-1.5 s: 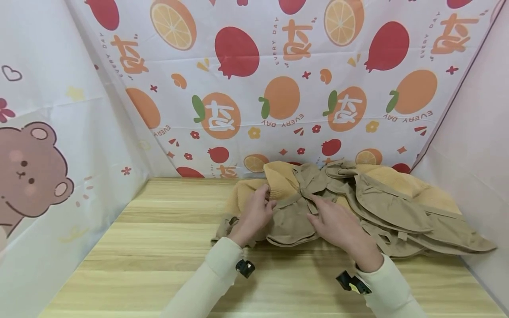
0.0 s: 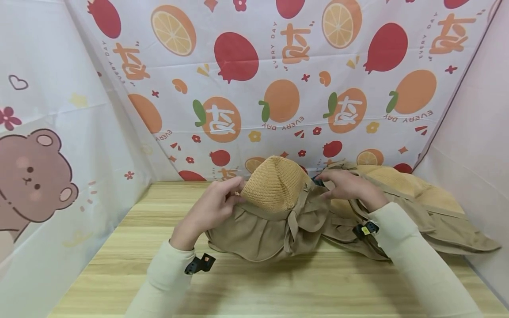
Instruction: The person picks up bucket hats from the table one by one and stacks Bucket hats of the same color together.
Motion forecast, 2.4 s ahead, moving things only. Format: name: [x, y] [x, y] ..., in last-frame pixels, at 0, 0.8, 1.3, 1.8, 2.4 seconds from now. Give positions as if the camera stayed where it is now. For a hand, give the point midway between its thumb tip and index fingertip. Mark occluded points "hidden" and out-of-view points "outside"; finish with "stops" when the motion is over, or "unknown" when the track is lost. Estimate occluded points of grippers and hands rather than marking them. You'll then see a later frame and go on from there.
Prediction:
tan bucket hat with straw crown: [273, 208] [270, 211] [264, 211] [252, 208] [236, 209]
left hand: [230, 199] [215, 202] [201, 208] [193, 203] [176, 196]
right hand: [305, 188] [306, 206] [304, 209] [290, 207] [276, 208]

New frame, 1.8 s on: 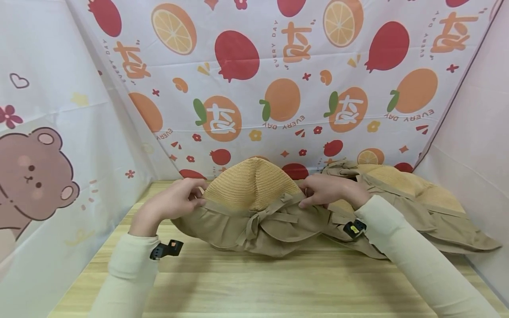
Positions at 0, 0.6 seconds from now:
tan bucket hat with straw crown: [253, 207] [237, 207]
left hand: [193, 202] [177, 195]
right hand: [290, 206] [276, 207]

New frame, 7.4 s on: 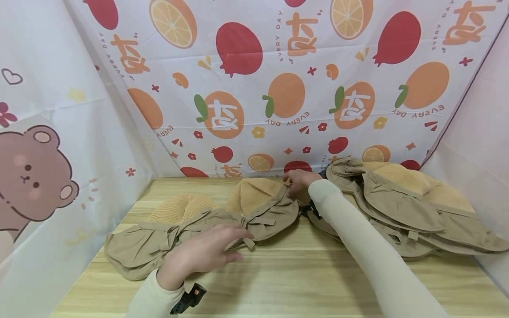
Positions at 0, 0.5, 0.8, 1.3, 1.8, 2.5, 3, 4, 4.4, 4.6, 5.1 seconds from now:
tan bucket hat with straw crown: [262, 210] [262, 211] [264, 210] [269, 208] [277, 206] [286, 203] [294, 201] [300, 191] stops
left hand: [237, 250] [236, 250] [236, 249] [234, 246] [231, 244] [228, 238] [224, 230] [217, 249] [216, 253] [216, 251] [228, 218]
right hand: [272, 189] [273, 190] [274, 188] [283, 183] [295, 178] [310, 181] [320, 178] [324, 164] [324, 163] stops

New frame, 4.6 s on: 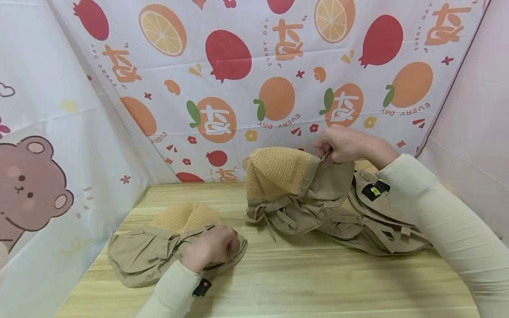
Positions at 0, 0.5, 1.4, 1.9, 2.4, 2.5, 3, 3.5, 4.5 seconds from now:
tan bucket hat with straw crown: [292, 191] [291, 190] [280, 197] [267, 199] [255, 196] [254, 197] [251, 199] [245, 200] [208, 206]
left hand: [212, 255] [223, 222] [221, 217] [204, 213] [191, 207] [189, 207] [183, 206] [180, 204] [142, 205]
right hand: [314, 163] [317, 161] [312, 168] [305, 177] [296, 181] [296, 182] [297, 186] [291, 190] [257, 197]

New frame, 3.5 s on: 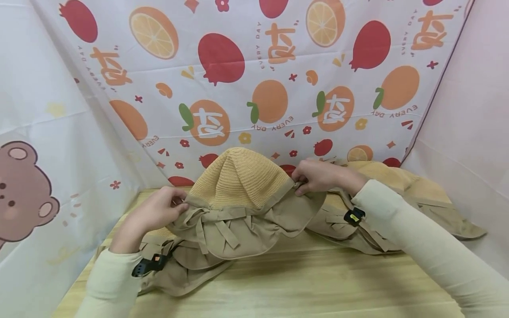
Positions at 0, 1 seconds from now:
tan bucket hat with straw crown: [240, 204] [202, 211]
left hand: [174, 209] [134, 211]
right hand: [286, 193] [252, 200]

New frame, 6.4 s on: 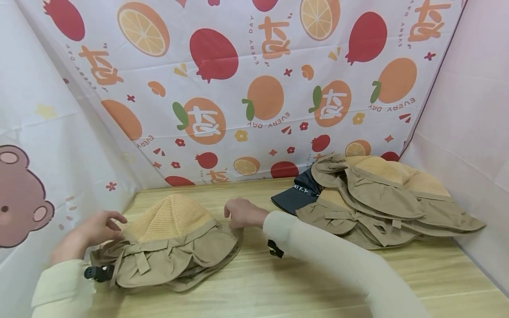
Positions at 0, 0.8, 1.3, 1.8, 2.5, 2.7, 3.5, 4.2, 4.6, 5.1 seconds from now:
tan bucket hat with straw crown: [375, 184] [375, 184] [375, 184] [375, 184] [375, 184] [376, 183] [371, 182] [362, 174] [356, 176] [343, 182]
left hand: [110, 228] [179, 213] [202, 232] [206, 237] [216, 249] [223, 251] [226, 254] [225, 251] stops
right hand: [215, 223] [273, 195] [332, 186] [374, 182] [393, 188] [391, 188] [384, 184] [377, 167] [371, 166] [359, 170]

